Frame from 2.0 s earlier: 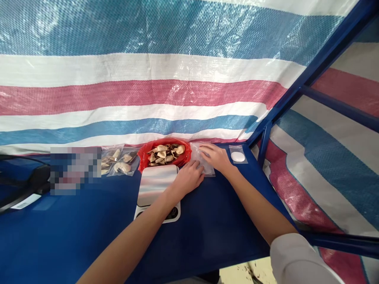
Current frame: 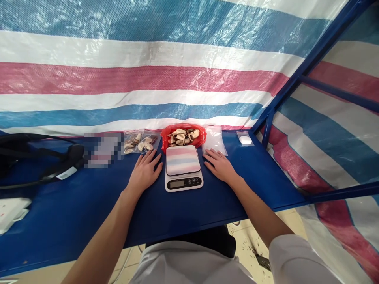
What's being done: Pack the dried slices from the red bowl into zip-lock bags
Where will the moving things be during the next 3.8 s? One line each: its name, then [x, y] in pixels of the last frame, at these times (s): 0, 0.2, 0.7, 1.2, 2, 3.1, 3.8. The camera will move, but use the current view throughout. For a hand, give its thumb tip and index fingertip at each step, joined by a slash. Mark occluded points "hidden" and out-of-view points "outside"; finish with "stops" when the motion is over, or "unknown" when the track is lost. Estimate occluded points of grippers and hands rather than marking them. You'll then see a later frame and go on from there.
clear zip-lock bag of dried slices: [148, 143] [148, 143] [148, 143] [148, 143] [150, 141] [172, 143] [171, 150]
left hand: [161, 164]/[162, 155] [161, 163]/[162, 155] [162, 163]/[163, 155] [159, 159]/[161, 154] [151, 149]/[157, 144] [165, 145]/[163, 141] [164, 148]/[165, 146]
right hand: [205, 162]/[202, 156] [205, 163]/[202, 156] [206, 163]/[202, 156] [207, 162]/[202, 156] [202, 156]/[198, 153] [185, 143]/[182, 135] [184, 145]/[185, 143]

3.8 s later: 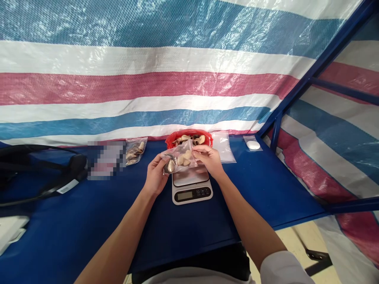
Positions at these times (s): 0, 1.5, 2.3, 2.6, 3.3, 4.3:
clear zip-lock bag of dried slices: [178, 158] [174, 158] [174, 161] [174, 157] [174, 158] [171, 163]
left hand: [172, 157]/[171, 153] [179, 143]/[177, 150] [180, 148]/[177, 153] [172, 148]/[169, 153] [170, 149]/[164, 153] [179, 158]/[179, 146]
right hand: [192, 152]/[192, 150] [179, 149]/[179, 153] [182, 148]/[181, 151] [186, 145]/[186, 147] [186, 148]/[185, 149] [176, 152]/[176, 155]

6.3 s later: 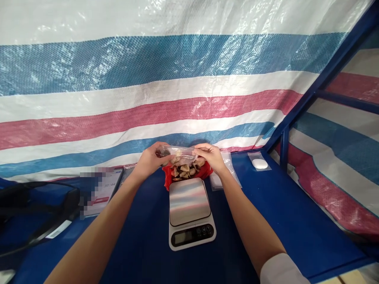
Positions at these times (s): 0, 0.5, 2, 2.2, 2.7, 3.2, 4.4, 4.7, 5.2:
clear zip-lock bag of dried slices: [179, 155] [186, 151] [189, 150] [188, 151] [187, 147] [189, 150] [183, 151] [182, 150] [179, 144]
left hand: [177, 156]/[169, 148] [179, 147]/[178, 145] [187, 140]/[181, 143] [184, 146]/[179, 147] [186, 135]/[182, 139] [181, 143]/[178, 146] [174, 144]/[171, 148] [174, 142]/[172, 146] [170, 134]/[170, 136]

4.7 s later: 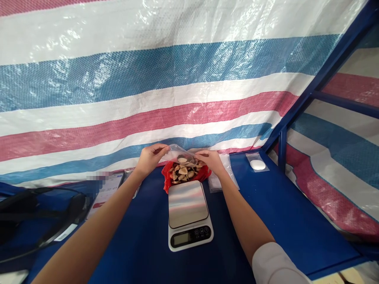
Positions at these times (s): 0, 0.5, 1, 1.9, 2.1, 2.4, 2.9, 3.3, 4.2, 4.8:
clear zip-lock bag of dried slices: [180, 155] [176, 149] [179, 154] [173, 150] [172, 150] [170, 152] [165, 152] [162, 154] [162, 168] [168, 183]
left hand: [171, 148]/[169, 150] [167, 140]/[167, 142] [171, 150]/[168, 152] [165, 141]/[164, 145] [167, 141]/[166, 145] [165, 144]/[164, 148] [157, 142]/[158, 146] [153, 144]/[155, 147] [147, 169]/[152, 168] [155, 182]/[160, 178]
right hand: [195, 156]/[194, 156] [193, 154]/[191, 153] [193, 155]/[192, 155] [188, 153]/[187, 153] [190, 152]/[189, 152] [186, 156]/[185, 156] [182, 154]/[182, 153] [179, 158]/[179, 158] [177, 162]/[179, 154] [181, 179]/[183, 173]

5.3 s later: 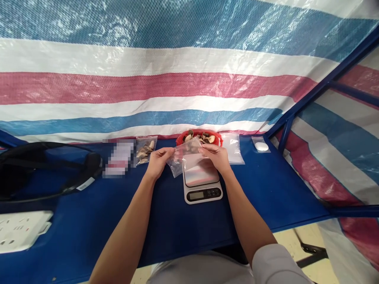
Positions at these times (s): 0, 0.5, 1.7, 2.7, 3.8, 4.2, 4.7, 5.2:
clear zip-lock bag of dried slices: [185, 156] [184, 159] [224, 154] [230, 146] stops
left hand: [175, 150]/[175, 151] [176, 152]/[176, 151] [224, 137]/[220, 141] [237, 161]/[234, 158] [236, 164]/[233, 155] [237, 164]/[233, 155] [230, 161]/[227, 154] [182, 161]/[181, 155]
right hand: [200, 150]/[199, 146] [198, 153]/[197, 148] [230, 140]/[226, 141] [234, 134]/[232, 133] [225, 144]/[219, 138] [226, 142]/[220, 137] [234, 145]/[227, 141] [221, 166]/[216, 158]

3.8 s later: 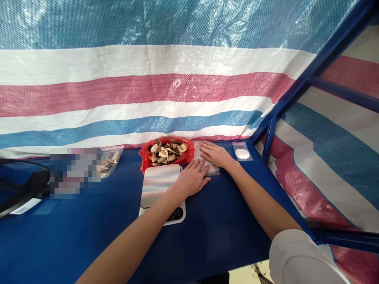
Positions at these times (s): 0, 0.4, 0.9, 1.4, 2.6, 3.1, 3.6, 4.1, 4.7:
left hand: [210, 178]/[209, 166] [211, 177]/[209, 166] [198, 177]/[198, 167] [140, 179]/[144, 170] [139, 185]/[139, 172] [129, 180]/[132, 169] [118, 167]/[121, 154] [115, 167]/[123, 157] [118, 167]/[125, 161]
right hand: [201, 154]/[197, 146] [202, 151]/[197, 145] [206, 157]/[200, 151] [191, 182]/[188, 171] [190, 184]/[188, 172] [190, 182]/[187, 172] [189, 178]/[185, 170] stops

